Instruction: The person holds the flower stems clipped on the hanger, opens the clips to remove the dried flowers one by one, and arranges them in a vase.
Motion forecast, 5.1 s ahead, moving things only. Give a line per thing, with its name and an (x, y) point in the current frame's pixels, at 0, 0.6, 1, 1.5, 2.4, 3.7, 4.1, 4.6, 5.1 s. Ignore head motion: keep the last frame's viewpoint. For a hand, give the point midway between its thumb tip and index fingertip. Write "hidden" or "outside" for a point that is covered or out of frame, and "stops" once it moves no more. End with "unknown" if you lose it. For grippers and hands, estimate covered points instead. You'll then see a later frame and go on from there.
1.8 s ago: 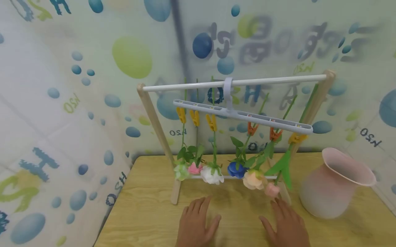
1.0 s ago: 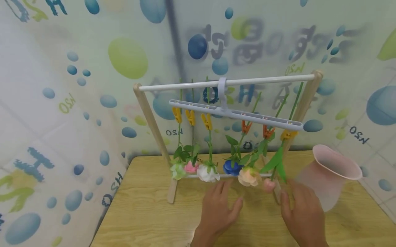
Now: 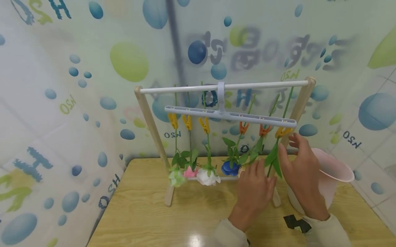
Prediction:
pink tulip: (272, 165) (271, 160) (270, 155) (269, 156) (270, 159) (267, 170) (266, 182) (257, 194) (247, 197)
yellow clip: (283, 132) (283, 132) (283, 132) (275, 121) (276, 124) (278, 125) (277, 124) (278, 122) (279, 120)
left hand: (267, 169) (265, 162) (264, 158) (264, 158) (264, 160) (261, 175) (260, 189) (251, 200) (238, 205)
right hand: (284, 139) (280, 129) (277, 126) (274, 122) (274, 123) (276, 124) (275, 122) (277, 120) (277, 130)

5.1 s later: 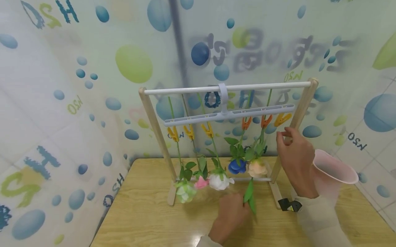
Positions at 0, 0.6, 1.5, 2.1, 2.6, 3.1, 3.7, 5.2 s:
pink tulip: (249, 198) (242, 202) (237, 205) (235, 192) (252, 172) (286, 142) (345, 99) (323, 150)
left hand: (240, 205) (233, 209) (228, 213) (223, 177) (216, 167) (232, 158) (249, 153) (254, 159)
right hand: (279, 130) (249, 183) (243, 200) (250, 195) (263, 183) (288, 160) (329, 126) (327, 156)

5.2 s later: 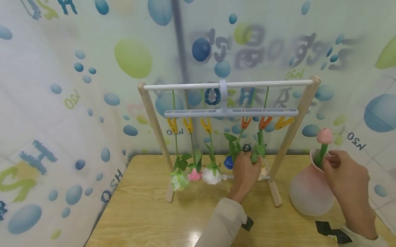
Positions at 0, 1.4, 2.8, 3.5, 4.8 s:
peach rose: (259, 158) (260, 159) (249, 197) (237, 207) (235, 200)
left hand: (254, 158) (255, 163) (241, 193) (232, 203) (232, 179)
right hand: (327, 156) (263, 123) (266, 122) (247, 177) (247, 186)

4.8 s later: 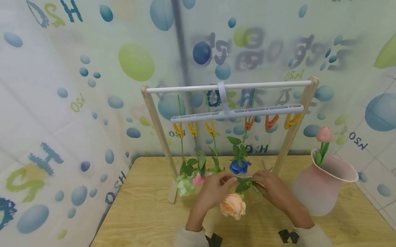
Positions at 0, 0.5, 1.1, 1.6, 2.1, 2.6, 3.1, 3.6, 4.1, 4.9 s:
peach rose: (237, 199) (243, 184) (270, 139) (330, 101) (358, 93) (346, 126) (329, 148) (332, 142) (331, 159) (331, 159)
blue rose: (239, 163) (239, 163) (239, 163) (241, 160) (245, 164) (245, 166) (246, 166) (246, 167) stops
left hand: (233, 179) (220, 160) (231, 155) (234, 152) (235, 153) (239, 157) (240, 160) stops
right hand: (248, 186) (255, 180) (274, 155) (317, 130) (345, 126) (341, 147) (339, 155) (335, 158) (353, 151) (255, 142)

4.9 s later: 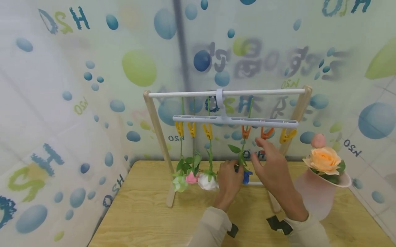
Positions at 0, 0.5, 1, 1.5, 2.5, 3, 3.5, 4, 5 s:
blue rose: (245, 172) (245, 172) (245, 174) (244, 185) (241, 204) (239, 205) (236, 200) (237, 191) (270, 126)
left hand: (238, 164) (239, 165) (239, 166) (236, 181) (234, 196) (234, 196) (228, 180) (207, 155) (211, 159)
right hand: (252, 146) (242, 132) (243, 132) (247, 130) (245, 146) (239, 181) (242, 182) (245, 178) (281, 151)

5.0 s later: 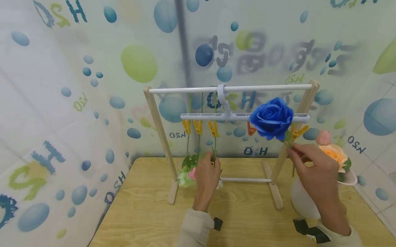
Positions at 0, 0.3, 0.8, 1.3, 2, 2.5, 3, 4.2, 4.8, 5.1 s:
blue rose: (274, 123) (320, 101) (339, 98) (332, 117) (317, 128) (313, 132) stops
white rose: (217, 178) (218, 178) (219, 179) (221, 181) (223, 182) (223, 182) (222, 182) (223, 181) (221, 190) (223, 198)
left hand: (213, 156) (215, 158) (216, 160) (216, 160) (217, 162) (216, 162) (216, 159) (217, 164) (217, 170) (218, 178)
right hand: (286, 149) (316, 135) (344, 132) (335, 152) (325, 161) (265, 148) (215, 133) (209, 131) stops

